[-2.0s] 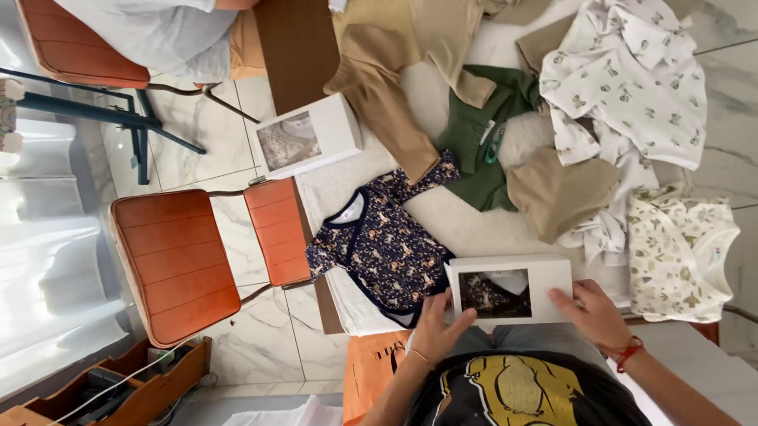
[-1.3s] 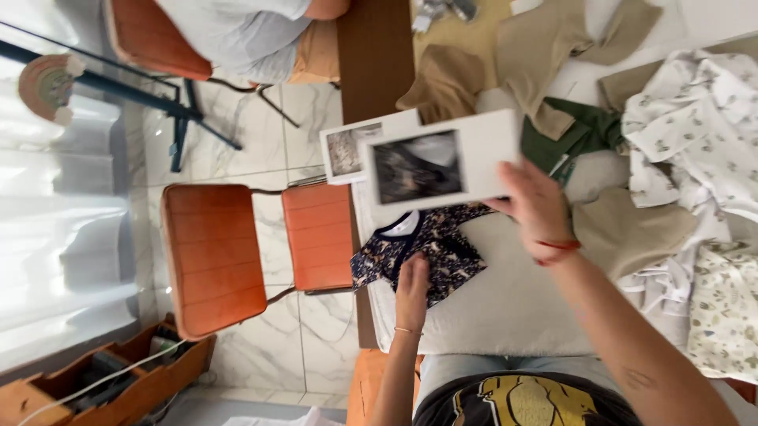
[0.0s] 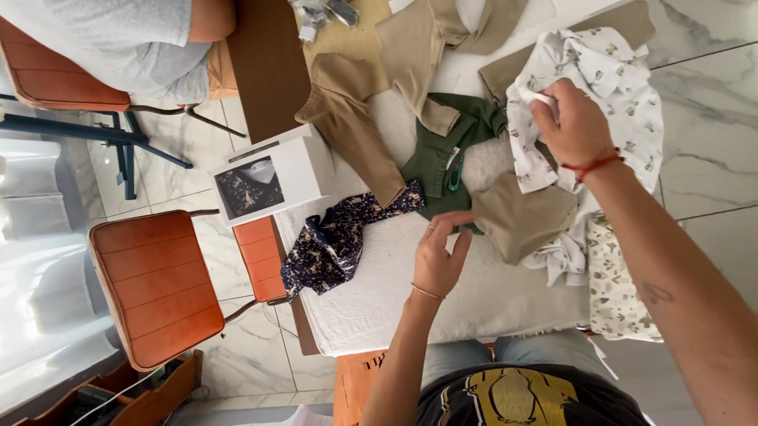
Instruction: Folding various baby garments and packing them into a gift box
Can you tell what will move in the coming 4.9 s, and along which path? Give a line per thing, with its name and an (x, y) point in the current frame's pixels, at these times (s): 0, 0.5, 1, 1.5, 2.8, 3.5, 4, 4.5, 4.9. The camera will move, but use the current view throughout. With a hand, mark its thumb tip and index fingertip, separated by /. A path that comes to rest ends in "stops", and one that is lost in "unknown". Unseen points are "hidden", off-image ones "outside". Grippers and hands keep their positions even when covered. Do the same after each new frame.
white bodysuit with green print: (592, 106) (539, 279) (462, 248) (432, 302) (435, 271) (426, 272) (437, 281) (431, 297) (429, 301)
left hand: (467, 233)/(473, 221) (437, 311)/(441, 300) (333, 283)/(336, 284) (308, 370)/(315, 370) (434, 348)/(425, 329) (414, 305)/(413, 307) (401, 267)/(388, 261) (376, 285)/(382, 275) (371, 302)/(386, 293)
right hand: (534, 103)/(547, 98) (648, 335)/(613, 316) (548, 226)/(562, 232) (566, 332)/(555, 319) (463, 340)/(461, 335) (434, 356)/(418, 339) (447, 245)/(456, 230) (469, 268)/(451, 261) (474, 300)/(453, 294)

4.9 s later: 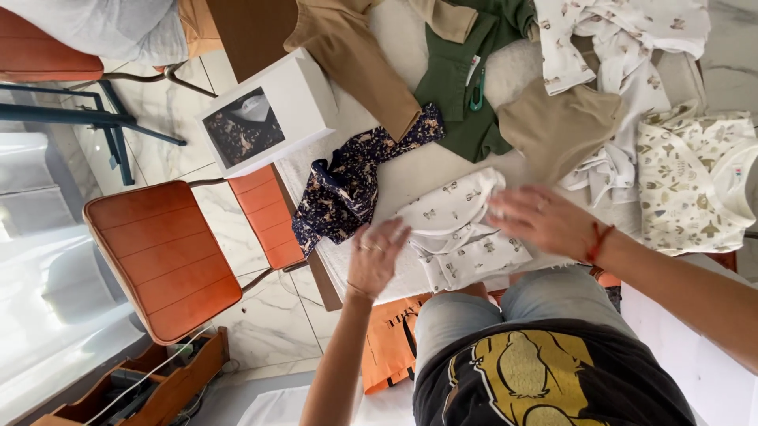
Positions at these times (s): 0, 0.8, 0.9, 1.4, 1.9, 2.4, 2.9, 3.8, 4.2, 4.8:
white bodysuit with green print: (459, 231) (447, 209) (446, 209) (449, 210) (456, 215) (456, 219) (458, 220) (439, 190) stops
small white printed baby pants: hidden hidden hidden hidden hidden hidden hidden (624, 206) (529, 217) (469, 256)
left hand: (394, 239)/(410, 227) (402, 223)/(401, 235) (403, 221)/(398, 232) (428, 230)/(407, 219) (456, 271)/(458, 256) (471, 267)/(466, 257) (435, 268)/(446, 253) (571, 255)/(603, 223) (500, 221)/(487, 240) (442, 276)/(411, 253)
right hand: (511, 223)/(487, 219) (483, 180)/(487, 176) (483, 180)/(491, 171) (477, 207)/(487, 196) (483, 275)/(475, 253) (512, 271)/(515, 276) (491, 259)/(475, 250) (672, 244)/(642, 203) (561, 217)/(560, 197) (512, 251)/(513, 209)

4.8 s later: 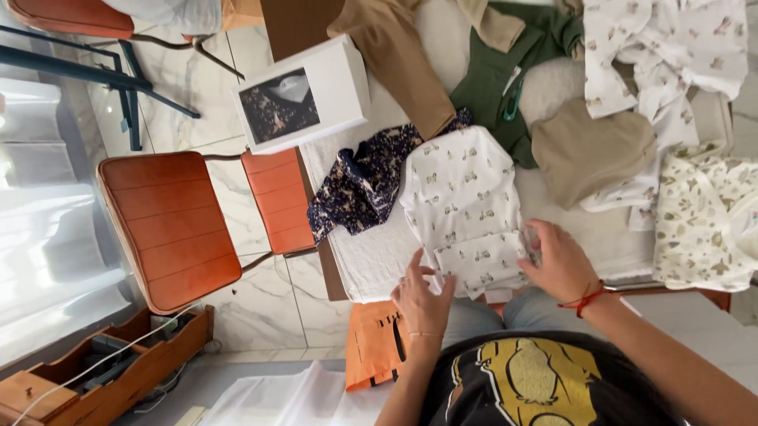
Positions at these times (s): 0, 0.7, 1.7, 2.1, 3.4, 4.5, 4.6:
dark green baby pants: (500, 80) (514, 71) (683, 163) (603, 144) (479, 215) (477, 254) (477, 254)
left hand: (450, 278)/(423, 252) (487, 189)/(477, 161) (625, 163)/(616, 86) (500, 167)/(502, 131) (431, 249)/(456, 232) (432, 238)/(407, 232) (429, 223)/(396, 209)
right hand: (521, 264)/(528, 224) (506, 74)/(516, 67) (687, 149)/(698, 119) (668, 181)/(659, 126) (499, 222)/(483, 217) (519, 229)/(530, 204) (496, 186)/(513, 162)

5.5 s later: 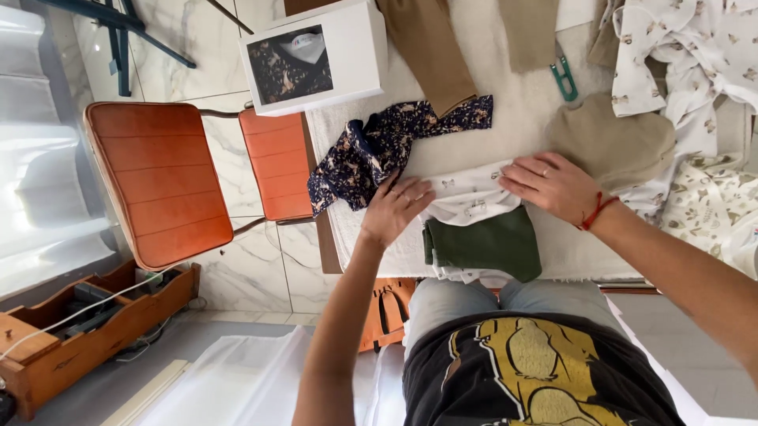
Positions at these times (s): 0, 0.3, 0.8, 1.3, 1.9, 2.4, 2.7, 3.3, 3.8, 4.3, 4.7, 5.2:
white bodysuit with green print: (471, 195) (467, 193) (475, 198) (479, 202) (479, 208) outside (750, 234) outside (752, 234) stops
dark green baby pants: (483, 244) (480, 243) (501, 161) (515, 170) hidden hidden hidden hidden hidden hidden hidden hidden
khaki baby hat: (612, 142) (612, 142) (612, 142) (612, 142) (612, 142) (612, 142) (612, 142) (618, 146) (530, 117) (468, 82) stops
white bodysuit with brown print: (694, 122) (694, 122) (694, 122) (694, 122) (694, 122) (694, 122) (694, 122) (694, 122) (694, 122) (668, 146) (673, 149) (643, 158)
small olive-khaki baby garment: hidden hidden hidden hidden hidden hidden hidden hidden (634, 135) (649, 127) (599, 130) (599, 130)
left hand: (423, 199)/(433, 196) (435, 263)/(464, 250) (427, 199)/(422, 196) (415, 188)/(415, 192) (445, 197)/(427, 201) outside outside (609, 138)/(583, 142) (497, 114)/(487, 88) (606, 159)/(597, 109) (626, 199)/(611, 166) (555, 156)/(547, 170)
right hand: (517, 185)/(502, 179) (524, 253)/(497, 252) (535, 175)/(533, 164) (518, 180)/(528, 199) (507, 177)/(523, 191) outside outside (746, 215)/outside (720, 157)/(724, 139) (673, 134)/(701, 77) (732, 116)/(743, 125) outside

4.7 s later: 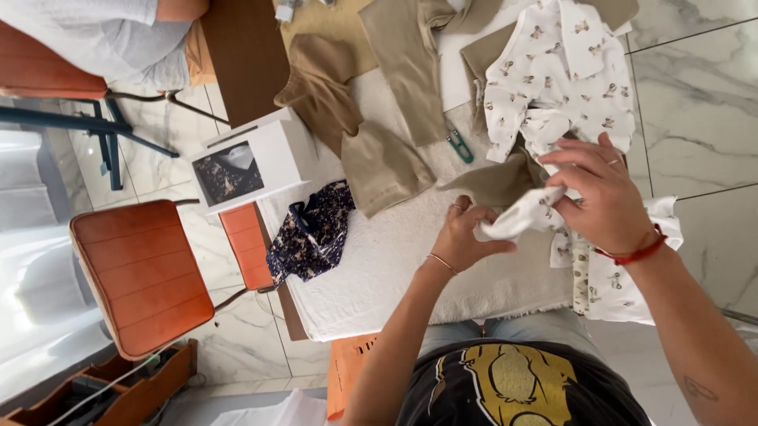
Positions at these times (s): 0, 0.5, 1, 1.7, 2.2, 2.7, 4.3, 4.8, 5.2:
navy floral baby bodysuit: (313, 233) (313, 233) (313, 233) (313, 233) (313, 233) (313, 233) (313, 233) (313, 222) (242, 322)
white bodysuit with brown print: (533, 207) (463, 238) (413, 268) (430, 263) (429, 262) (428, 259) (449, 266) (349, 238) (349, 238)
left hand: (510, 251)/(495, 224) (394, 247)/(388, 259) (308, 335)/(315, 341) (427, 216)/(405, 219) (403, 206)/(399, 208) (385, 204)/(375, 205) (290, 264)/(278, 264) (283, 235)/(272, 233) (263, 370)/(248, 345)
right hand: (552, 185)/(556, 193) (521, 201)/(532, 216) (472, 285)/(468, 282) (490, 261)/(500, 261) (466, 248)/(481, 240) (476, 268)/(491, 250) (557, 172)/(565, 159) (417, 260)/(412, 254) (339, 270)/(311, 309)

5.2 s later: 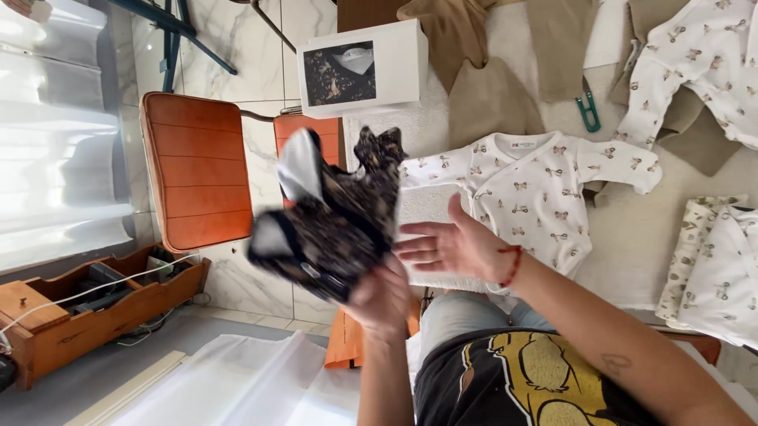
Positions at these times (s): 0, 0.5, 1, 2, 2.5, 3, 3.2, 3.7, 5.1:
navy floral baby bodysuit: (338, 225) (466, 234) (535, 218) (534, 203) (535, 202) (533, 200) (532, 205) stops
left hand: (365, 274)/(352, 244) (372, 255)/(404, 233) (474, 194)/(462, 190) (478, 248)/(464, 242) (507, 284)/(511, 259) (480, 254)/(473, 245) (474, 254)/(465, 248) (504, 292)/(494, 281) (448, 158)/(443, 141)
right hand: (456, 196)/(403, 234) (499, 256)/(485, 233) (579, 210)/(581, 207) (569, 243)/(593, 243) (546, 257)/(571, 250) (542, 242)/(540, 241) (588, 246)/(597, 248) (549, 294)/(556, 285) (633, 156)/(644, 142)

